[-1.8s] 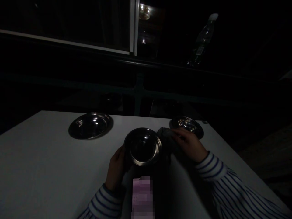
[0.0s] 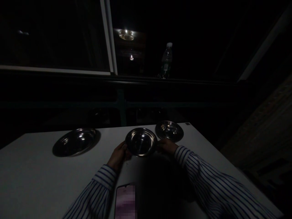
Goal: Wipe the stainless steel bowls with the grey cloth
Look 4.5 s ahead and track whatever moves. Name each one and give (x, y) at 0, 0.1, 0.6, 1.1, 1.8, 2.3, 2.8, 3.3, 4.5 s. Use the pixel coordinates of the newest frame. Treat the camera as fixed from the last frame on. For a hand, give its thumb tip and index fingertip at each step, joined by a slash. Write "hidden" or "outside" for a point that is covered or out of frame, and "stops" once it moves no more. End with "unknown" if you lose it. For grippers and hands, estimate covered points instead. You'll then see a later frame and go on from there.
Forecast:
stainless steel bowl: (169, 131) (169, 131) (169, 131) (169, 131) (169, 131) (167, 124) (147, 129) (143, 138) (142, 140)
left hand: (129, 144)/(129, 140) (129, 143)/(129, 140) (130, 139)/(131, 143) (146, 124)/(147, 127) unknown
right hand: (155, 145)/(155, 148) (154, 144)/(155, 147) (166, 138)/(165, 141) (185, 126)/(184, 128) (179, 128)/(179, 132) unknown

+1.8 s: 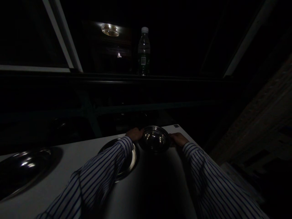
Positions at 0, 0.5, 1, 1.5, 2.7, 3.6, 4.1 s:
stainless steel bowl: (155, 139) (151, 132) (124, 143) (121, 155) (120, 156) (153, 138) (154, 136)

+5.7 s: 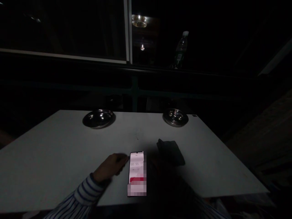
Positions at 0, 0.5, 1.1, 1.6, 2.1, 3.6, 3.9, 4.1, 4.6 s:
stainless steel bowl: (99, 118) (99, 118) (99, 118) (99, 118) (99, 120) (125, 117) (137, 121) (140, 122) (140, 115)
left hand: (131, 157)/(126, 167) (133, 165)/(136, 167) (116, 145)/(120, 145) (91, 129)/(91, 130) (91, 126)/(92, 127) (117, 122)/(119, 121) (127, 125)/(128, 124) (131, 127)/(132, 127) (129, 128)/(129, 129)
right hand: (156, 148)/(155, 147) (144, 159)/(142, 156) (143, 151)/(139, 149) (116, 132)/(116, 135) (115, 120)/(114, 124) (144, 120)/(141, 118) unknown

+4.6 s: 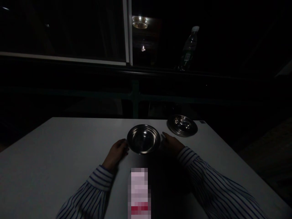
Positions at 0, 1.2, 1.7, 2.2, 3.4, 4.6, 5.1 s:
grey cloth: (177, 176) (179, 173) (168, 152) (153, 150) (145, 147) (151, 136) (166, 126)
left hand: (128, 141)/(129, 142) (139, 162)/(142, 159) (153, 156)/(151, 140) (147, 147)/(144, 140) (135, 138)/(137, 134) (145, 147)/(143, 141) (132, 141)/(131, 142)
right hand: (162, 143)/(159, 136) (184, 163)/(183, 156) (182, 150)/(180, 142) (159, 149)/(156, 134) (156, 141)/(156, 138) (159, 129)/(156, 128) (172, 125)/(169, 119)

